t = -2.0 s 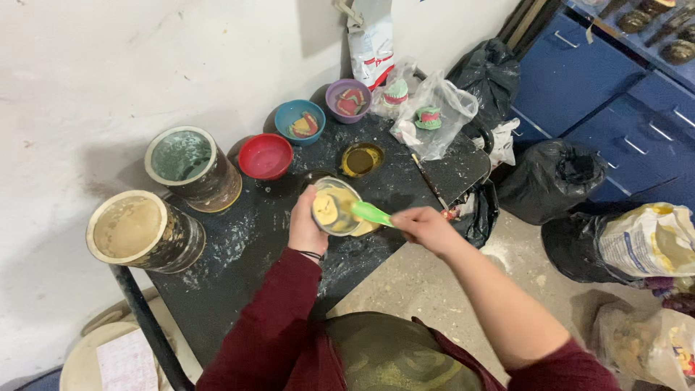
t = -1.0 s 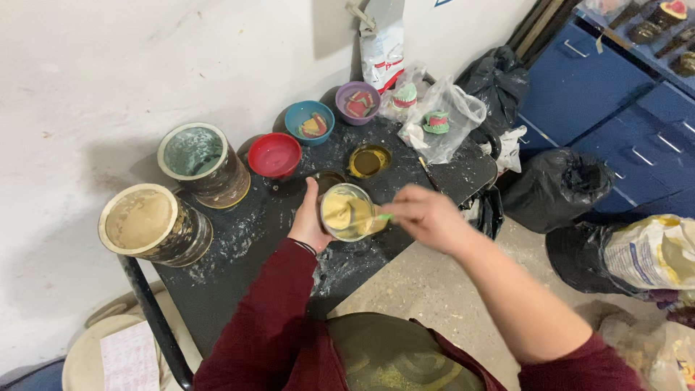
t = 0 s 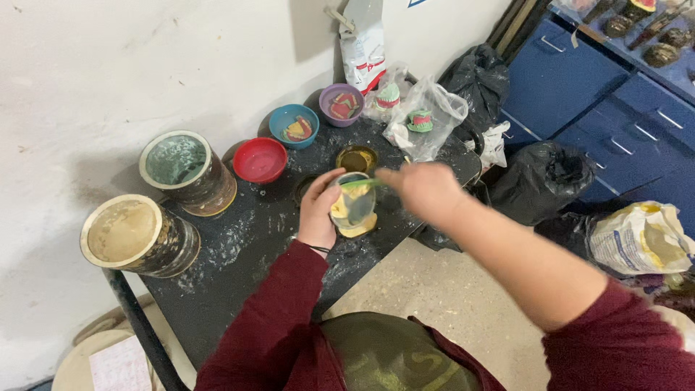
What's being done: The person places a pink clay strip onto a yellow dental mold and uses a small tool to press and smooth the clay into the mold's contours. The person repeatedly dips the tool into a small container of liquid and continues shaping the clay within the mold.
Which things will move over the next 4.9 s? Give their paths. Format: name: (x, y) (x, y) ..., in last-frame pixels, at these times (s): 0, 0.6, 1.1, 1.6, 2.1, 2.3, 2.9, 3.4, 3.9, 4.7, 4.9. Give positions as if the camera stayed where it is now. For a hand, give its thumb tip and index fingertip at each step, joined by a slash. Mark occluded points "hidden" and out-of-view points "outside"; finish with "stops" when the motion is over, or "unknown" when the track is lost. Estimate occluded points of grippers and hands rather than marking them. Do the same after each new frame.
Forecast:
grey mixing bowl: (352, 201) (351, 194) (349, 198) (348, 199) (328, 195) (305, 211) (308, 221) (313, 221) (312, 219) (331, 221) (316, 224)
green spatula: (364, 182) (357, 192) (356, 202) (370, 196) (363, 216) (376, 217) (373, 215) (370, 218) (382, 213) (351, 219) (367, 231)
left hand: (342, 192)/(342, 175) (333, 182)/(340, 169) (334, 185)/(335, 177) (341, 191)/(336, 176) (302, 185)/(308, 178) (278, 201)/(286, 194) (278, 214)/(287, 206) (284, 213)/(292, 206) (285, 210)/(293, 204) (307, 203)/(319, 200) (294, 213)/(302, 208)
right hand: (406, 188)/(386, 180) (388, 216)/(372, 199) (383, 228)/(368, 209) (393, 210)/(385, 199) (376, 230)/(367, 223) (388, 227)/(377, 213) (387, 224)/(378, 215) (383, 228)/(377, 220) (398, 226)/(390, 214) (366, 229)/(364, 228) (382, 240)/(379, 246)

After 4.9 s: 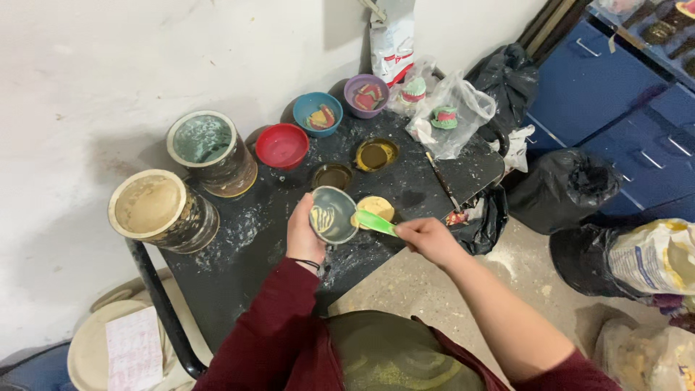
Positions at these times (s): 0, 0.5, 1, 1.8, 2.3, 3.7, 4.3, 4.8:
grey mixing bowl: (332, 215) (299, 216) (294, 212) stops
green spatula: (383, 226) (340, 200) (296, 213) stops
pink horseshoe-shaped denture: (368, 96) (368, 96) (368, 96) (364, 95) (365, 89) (418, 103) (416, 222) (371, 227)
left hand: (312, 202)/(320, 198) (281, 227)/(279, 216) (283, 229)/(275, 226) (356, 216)/(362, 212) (357, 218)/(360, 214) (381, 252)/(362, 207) (373, 253)/(362, 197) (372, 268)/(352, 215)
right hand: (398, 235)/(394, 241) (344, 214)/(337, 213) (308, 217)/(300, 202) (365, 89)/(354, 80) (362, 83)/(360, 77) (429, 107)/(424, 114) (412, 230)/(419, 215) (374, 233)/(371, 212)

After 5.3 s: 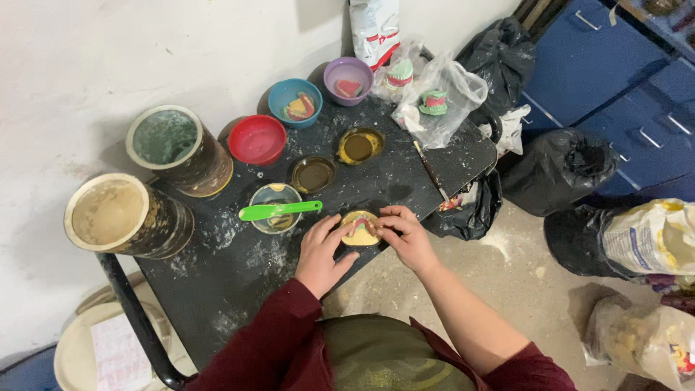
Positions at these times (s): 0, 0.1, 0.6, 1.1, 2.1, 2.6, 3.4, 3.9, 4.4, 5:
left hand: (356, 257)/(351, 230) (356, 256)/(352, 230) (354, 254)/(354, 229) (354, 256)/(354, 229) (370, 274)/(330, 226) (368, 273)/(357, 193) (339, 250)/(342, 217) (334, 248)/(350, 226) (333, 246)/(351, 226) (330, 253)/(346, 229)
right hand: (377, 235)/(375, 227) (376, 236)/(372, 228) (376, 238)/(373, 228) (377, 235)/(374, 225) (397, 215)/(388, 200) (399, 237)/(398, 218) (382, 224)/(378, 212) (371, 222)/(374, 216) (366, 223)/(370, 216) (417, 186)/(419, 178)

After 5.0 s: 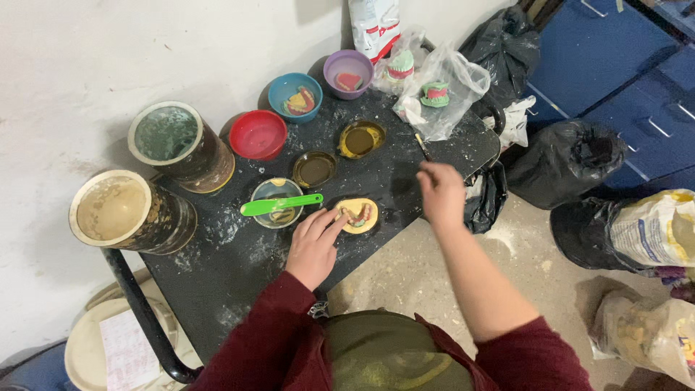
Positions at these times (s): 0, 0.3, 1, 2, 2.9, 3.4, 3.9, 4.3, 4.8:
thin metal sculpting tool: (428, 160) (428, 166) (403, 227) (396, 235) (322, 218) (344, 198) (402, 228) (395, 207) (388, 212)
left hand: (332, 247)/(347, 222) (331, 258)/(342, 230) (352, 250)/(348, 202) (359, 244)/(348, 198) (302, 244)/(280, 177) (303, 236)/(279, 174) (363, 259)/(345, 199) (360, 270)/(336, 211) (351, 250)/(343, 200)
right hand: (418, 179)/(421, 171) (434, 180)/(435, 155) (407, 242)/(407, 234) (399, 249)/(398, 239) (338, 237)/(326, 225) (353, 217)/(354, 210) (401, 219)/(392, 220) (391, 203)/(383, 208) (397, 226)/(391, 216)

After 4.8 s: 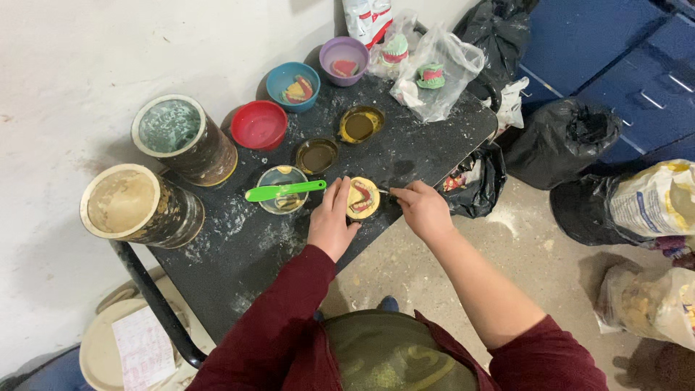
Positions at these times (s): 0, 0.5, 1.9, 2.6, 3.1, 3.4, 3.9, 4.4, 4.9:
thin metal sculpting tool: (391, 193) (395, 211) (336, 190) (380, 168) (398, 219) (398, 193) (401, 189) (393, 211) (385, 207)
left hand: (357, 231)/(347, 182) (364, 232)/(349, 184) (307, 217)/(280, 159) (374, 251)/(361, 241) (359, 212)/(352, 193) (365, 242)/(347, 204) (353, 232)/(353, 191) (357, 246)/(352, 199) (351, 257)/(346, 211)
right hand: (401, 206)/(394, 197) (402, 224)/(397, 215) (350, 205)/(347, 203) (369, 158)/(366, 169) (395, 207)/(389, 218) (394, 185)/(389, 196) (396, 178)/(390, 190) (397, 223)/(399, 214) (390, 217)/(392, 212)

